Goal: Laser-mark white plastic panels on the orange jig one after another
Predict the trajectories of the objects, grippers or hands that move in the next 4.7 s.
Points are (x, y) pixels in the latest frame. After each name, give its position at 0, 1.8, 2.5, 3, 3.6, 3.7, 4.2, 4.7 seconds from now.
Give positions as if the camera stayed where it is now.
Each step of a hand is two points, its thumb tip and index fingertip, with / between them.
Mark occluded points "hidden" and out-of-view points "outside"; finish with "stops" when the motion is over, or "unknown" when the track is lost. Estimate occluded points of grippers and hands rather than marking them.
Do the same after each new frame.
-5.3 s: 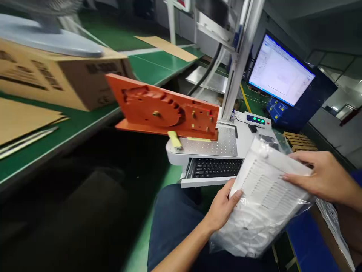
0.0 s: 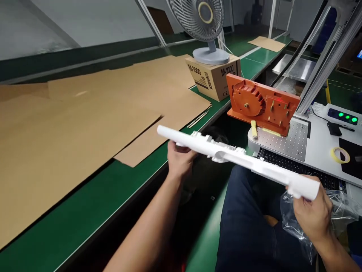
white plastic panel: (233, 157) (261, 105) stops
clear plastic bag: (311, 225) (297, 166) (336, 268) (325, 221) stops
right hand: (294, 185)/(294, 179) (292, 120)/(299, 120) (320, 208)/(319, 208) (311, 175)/(310, 174) (316, 178)/(317, 187) stops

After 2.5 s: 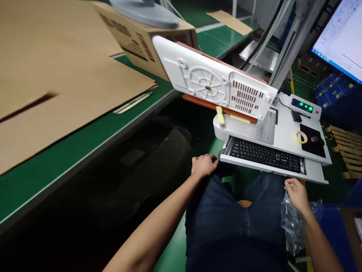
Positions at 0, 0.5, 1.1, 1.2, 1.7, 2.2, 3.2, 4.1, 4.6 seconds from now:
clear plastic bag: (297, 221) (290, 190) stops
right hand: (286, 180)/(285, 181) (279, 156)/(278, 155) (283, 157)/(284, 165) stops

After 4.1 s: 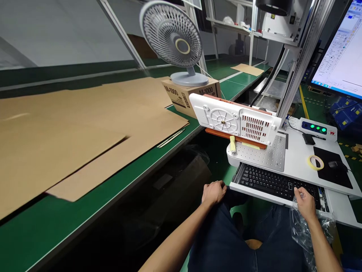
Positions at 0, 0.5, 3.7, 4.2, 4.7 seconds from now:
white plastic panel: (237, 122) (237, 122) (249, 164) (236, 170) (341, 119)
clear plastic bag: (309, 233) (310, 234) (336, 242) outside outside
left hand: (225, 185)/(224, 188) (226, 185)/(225, 188) (164, 146)/(155, 141) unknown
right hand: (295, 188)/(298, 198) (295, 188)/(298, 198) (342, 192)/(356, 177) outside outside/(329, 176)

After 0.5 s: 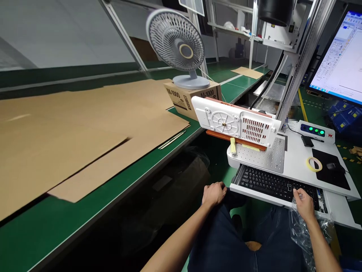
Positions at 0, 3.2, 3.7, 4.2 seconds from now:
white plastic panel: (238, 124) (251, 165) (237, 171) (335, 124)
clear plastic bag: (308, 234) (331, 236) (357, 252) outside
left hand: (226, 186)/(225, 189) (171, 147)/(161, 143) unknown
right hand: (294, 189)/(297, 199) (337, 191)/(350, 176) outside outside/(325, 176)

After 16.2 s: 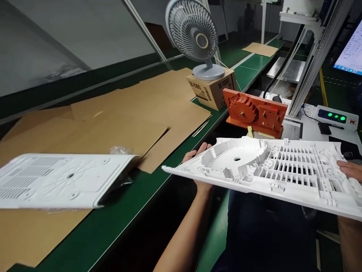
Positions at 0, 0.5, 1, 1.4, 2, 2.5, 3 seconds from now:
white plastic panel: (266, 170) (268, 177) (257, 163) (246, 123) (249, 114) (254, 113) (256, 113)
clear plastic bag: hidden hidden (301, 199) (303, 177) (292, 160) (297, 162) (296, 162)
left hand: (202, 157)/(196, 153) (201, 155)/(196, 149) (208, 148)/(194, 146) (220, 121)/(203, 112) (225, 110)/(211, 98) (229, 108)/(217, 97) (229, 109)/(217, 98)

